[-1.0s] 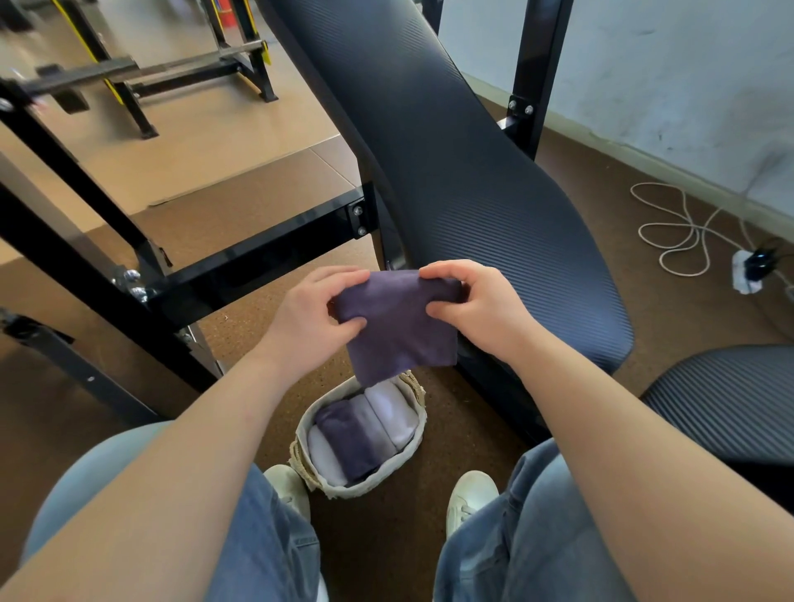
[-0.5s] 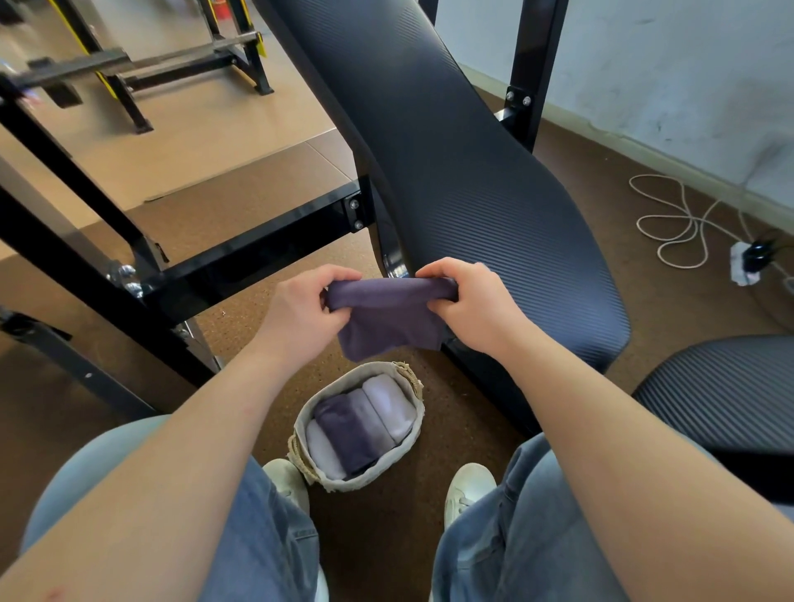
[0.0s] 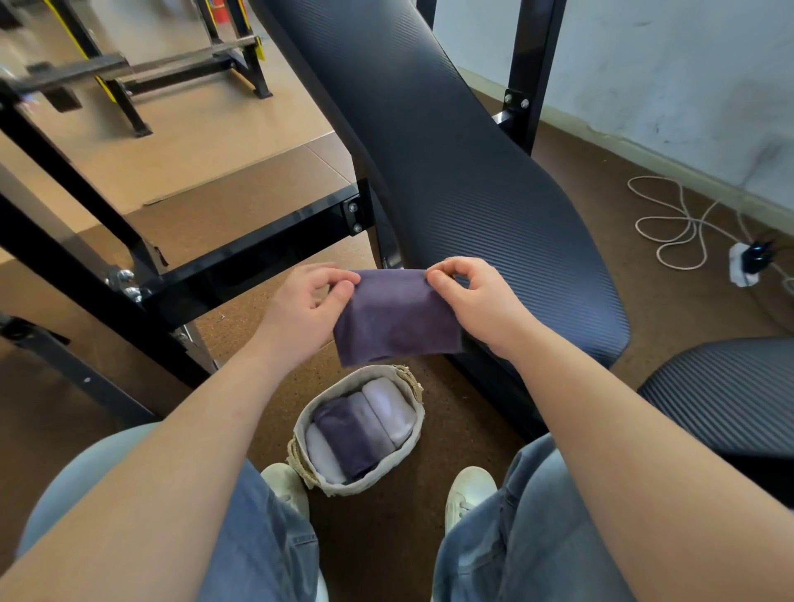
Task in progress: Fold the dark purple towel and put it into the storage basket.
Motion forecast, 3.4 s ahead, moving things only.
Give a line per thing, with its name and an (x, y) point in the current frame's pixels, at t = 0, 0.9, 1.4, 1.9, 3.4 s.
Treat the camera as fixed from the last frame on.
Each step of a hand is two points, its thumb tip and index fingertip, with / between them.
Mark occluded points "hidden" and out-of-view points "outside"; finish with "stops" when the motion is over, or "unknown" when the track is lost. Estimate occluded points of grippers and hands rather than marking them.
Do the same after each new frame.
dark purple towel: (397, 314) (382, 307) (358, 347) (365, 373) (366, 420)
left hand: (349, 283)/(357, 271) (350, 298)/(348, 281) (335, 324)/(327, 304) (342, 352)/(336, 332) (360, 453)/(338, 404)
right hand: (429, 271)/(422, 268) (418, 284)/(409, 285) (386, 387)/(370, 334) (359, 366)/(357, 341) (380, 430)/(356, 395)

